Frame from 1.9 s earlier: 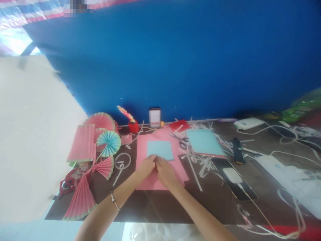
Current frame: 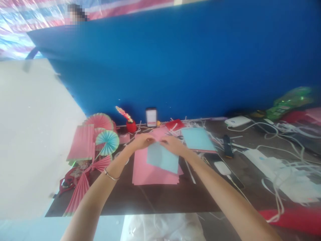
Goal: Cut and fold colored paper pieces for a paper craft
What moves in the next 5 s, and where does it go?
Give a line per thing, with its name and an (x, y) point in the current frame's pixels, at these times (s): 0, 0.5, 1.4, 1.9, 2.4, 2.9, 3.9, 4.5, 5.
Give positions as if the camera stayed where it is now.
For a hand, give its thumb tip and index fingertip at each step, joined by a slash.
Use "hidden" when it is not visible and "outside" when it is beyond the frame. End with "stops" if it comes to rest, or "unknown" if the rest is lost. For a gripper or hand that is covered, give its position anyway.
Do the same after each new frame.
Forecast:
folded light blue paper sheet: (163, 157) (160, 162) (156, 162) (162, 162) (167, 158) (161, 159) (163, 161) (153, 161) (159, 163)
left hand: (155, 141)/(156, 142) (156, 145)/(157, 148) (153, 147)/(154, 146) (153, 148)/(153, 151) (141, 145)/(142, 147) (154, 148)/(155, 143) (159, 148)/(160, 150) (150, 146)/(151, 148) (156, 150)/(159, 149)
right hand: (160, 142)/(158, 143) (164, 147)/(166, 153) (164, 148)/(162, 152) (171, 149)/(168, 151) (178, 148)/(175, 149) (170, 149)/(167, 150) (166, 150)/(164, 153) (180, 148)/(182, 154) (165, 149)/(163, 152)

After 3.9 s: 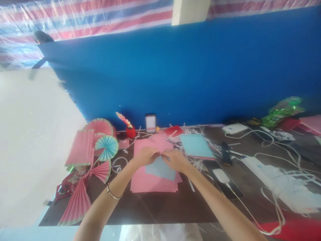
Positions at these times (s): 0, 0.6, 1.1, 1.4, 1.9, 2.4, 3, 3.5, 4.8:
folded light blue paper sheet: (161, 168) (151, 167) (157, 170) (160, 171) (163, 167) (169, 162) (162, 167) (159, 168) (160, 160)
left hand: (157, 154)/(159, 156) (149, 153)/(149, 154) (155, 156)/(157, 156) (154, 157)/(156, 159) (149, 156)/(152, 158) unknown
right hand: (165, 156)/(162, 159) (178, 154)/(180, 161) (164, 155)/(161, 158) (166, 155)/(163, 158) (169, 155)/(166, 157) (178, 153)/(176, 155) (173, 154)/(170, 156) (168, 155)/(165, 154) (166, 151)/(166, 153)

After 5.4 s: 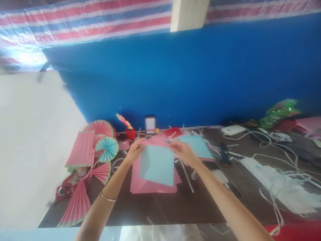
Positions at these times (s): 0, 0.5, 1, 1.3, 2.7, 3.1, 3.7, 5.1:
folded light blue paper sheet: (157, 165) (156, 160) (150, 153) (152, 158) (143, 156) (142, 155) (141, 154) (139, 151)
black-handled scissors: (171, 142) (171, 142) (171, 142) (171, 142) (160, 137) (157, 139) (152, 143) (147, 155)
left hand: (146, 145)/(147, 140) (144, 145)/(145, 140) (158, 173)/(167, 168) (143, 155)/(133, 146) (138, 155)/(137, 154) (137, 155)/(137, 154) (137, 155)/(136, 154) (133, 154)/(131, 151)
right hand: (170, 148)/(168, 146) (171, 147)/(168, 146) (164, 150)/(162, 150) (163, 153)/(163, 152) (171, 138)/(172, 139) unknown

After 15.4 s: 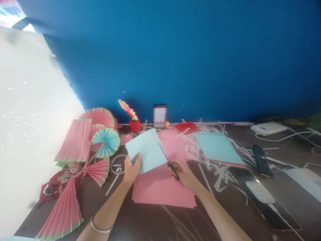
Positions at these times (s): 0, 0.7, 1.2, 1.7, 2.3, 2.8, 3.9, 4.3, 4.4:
folded light blue paper sheet: (147, 151) (148, 152) (149, 153) (149, 153) (150, 154) (150, 153) (158, 162) stops
black-handled scissors: (169, 164) (169, 164) (170, 164) (171, 164) (171, 163) (172, 163) (174, 161) stops
left hand: (139, 153)/(137, 149) (140, 154)/(137, 149) (141, 155)/(138, 149) (141, 155)/(138, 150) (143, 156)/(140, 150) (142, 155)/(140, 150) (150, 162)/(149, 157) stops

